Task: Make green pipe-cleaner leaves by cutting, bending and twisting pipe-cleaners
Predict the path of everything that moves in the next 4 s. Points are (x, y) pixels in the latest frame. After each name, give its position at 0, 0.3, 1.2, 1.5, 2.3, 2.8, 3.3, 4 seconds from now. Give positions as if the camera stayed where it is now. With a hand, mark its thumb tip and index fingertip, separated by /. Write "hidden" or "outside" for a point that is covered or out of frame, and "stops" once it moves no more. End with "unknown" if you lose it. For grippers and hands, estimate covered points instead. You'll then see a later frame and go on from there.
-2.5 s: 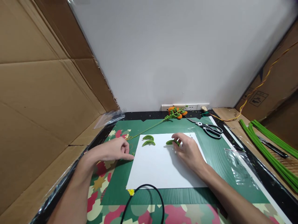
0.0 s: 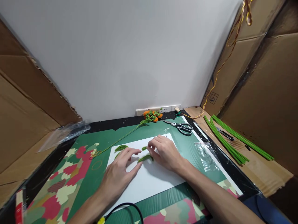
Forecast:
green pipe-cleaner leaf: (145, 158) (146, 158) (137, 152) (139, 154) (138, 156) (132, 161) hidden hidden
green pipe-cleaner leaf: (145, 148) (148, 147) (143, 161) stops
left hand: (140, 161)/(140, 154) (141, 162)/(141, 162) (135, 156)/(130, 164) (139, 159)/(135, 165) (140, 158)/(140, 152) (139, 159)/(140, 159) (138, 157)/(137, 163) (137, 164)/(142, 164)
right hand: (148, 146)/(149, 149) (150, 146)/(152, 148) (143, 158)/(146, 157) (147, 152)/(146, 155) (144, 156)/(143, 159) (143, 158)/(141, 162) (138, 160)/(139, 167) (142, 162)/(145, 167)

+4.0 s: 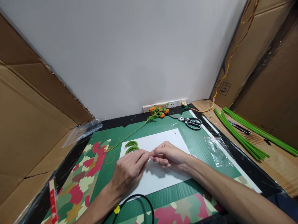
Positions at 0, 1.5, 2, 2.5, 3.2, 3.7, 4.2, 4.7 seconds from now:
green pipe-cleaner leaf: hidden (141, 155) (147, 154) (147, 149) (144, 150) (141, 152) (136, 152) (134, 151)
green pipe-cleaner leaf: (151, 155) (151, 155) (151, 155) (151, 155) (151, 155) (151, 155) (152, 155) (148, 150)
left hand: (145, 158)/(150, 158) (147, 153)/(149, 155) (150, 157)/(151, 153) (147, 152)/(147, 150) (146, 151)/(147, 152) (145, 152)/(147, 153) (134, 153)/(138, 152) (141, 151)/(143, 148)
right hand: (150, 156)/(153, 161) (146, 152)/(148, 156) (151, 152)/(153, 159) (154, 146)/(157, 152) (152, 149)/(155, 155) (149, 149)/(153, 157) (153, 155)/(151, 156) (153, 149)/(148, 149)

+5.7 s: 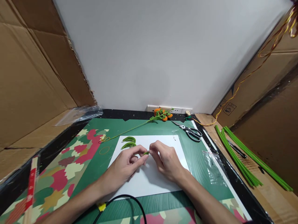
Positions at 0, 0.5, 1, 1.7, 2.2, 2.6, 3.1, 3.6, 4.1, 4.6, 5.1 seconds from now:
green pipe-cleaner leaf: (146, 153) (143, 155) (144, 152) (143, 153) (145, 152) (145, 152) (144, 150) (143, 150) (137, 153) (144, 150) (143, 151)
left hand: (149, 155)/(148, 158) (148, 158)/(141, 165) (148, 154)/(147, 155) (146, 154)/(147, 153) (144, 152)/(145, 154) (143, 154)/(146, 154) (143, 151)/(143, 150) (144, 152)/(144, 153) (135, 152)/(137, 149) (143, 150)/(144, 149) (147, 152)/(147, 148)

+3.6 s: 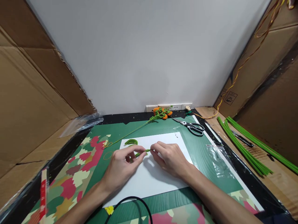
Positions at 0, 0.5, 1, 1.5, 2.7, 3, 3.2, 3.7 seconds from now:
green pipe-cleaner leaf: (145, 151) (139, 155) (146, 150) (145, 152) (144, 152) (143, 152) (142, 150) (132, 142)
left hand: (145, 153)/(146, 153) (137, 154)/(139, 150) (145, 151)/(146, 149) (148, 153)/(149, 148) (147, 152)/(148, 152) (147, 152)/(148, 153) (145, 150)/(145, 149) (134, 143)/(133, 139)

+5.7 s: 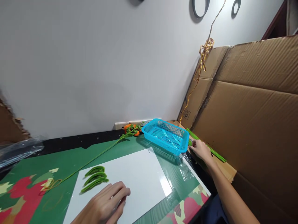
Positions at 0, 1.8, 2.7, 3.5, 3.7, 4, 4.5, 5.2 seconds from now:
long green pipe cleaner: hidden (214, 153) (114, 169) (133, 174) (134, 177) (134, 177) (134, 178) (133, 179)
left hand: (124, 199)/(133, 195) (126, 201)/(134, 206) (101, 173)/(104, 172) (133, 185)/(136, 180) (136, 189)/(138, 185) (137, 192)/(138, 195) (139, 198)/(136, 205) (138, 205)/(134, 209)
right hand: (190, 145)/(192, 148) (230, 165)/(229, 167) (137, 160)/(139, 163) (135, 167)/(125, 164) (136, 161)/(128, 161) (136, 158)/(130, 163) (135, 159)/(131, 165) (134, 158)/(128, 163)

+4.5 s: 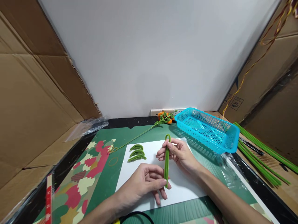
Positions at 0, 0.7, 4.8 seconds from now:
long green pipe cleaner: (167, 161) (165, 161) (167, 147)
left hand: (171, 181)/(168, 185) (170, 187)/(166, 188) unknown
right hand: (168, 143)/(163, 147) (167, 142)/(161, 145) (168, 135)/(165, 139)

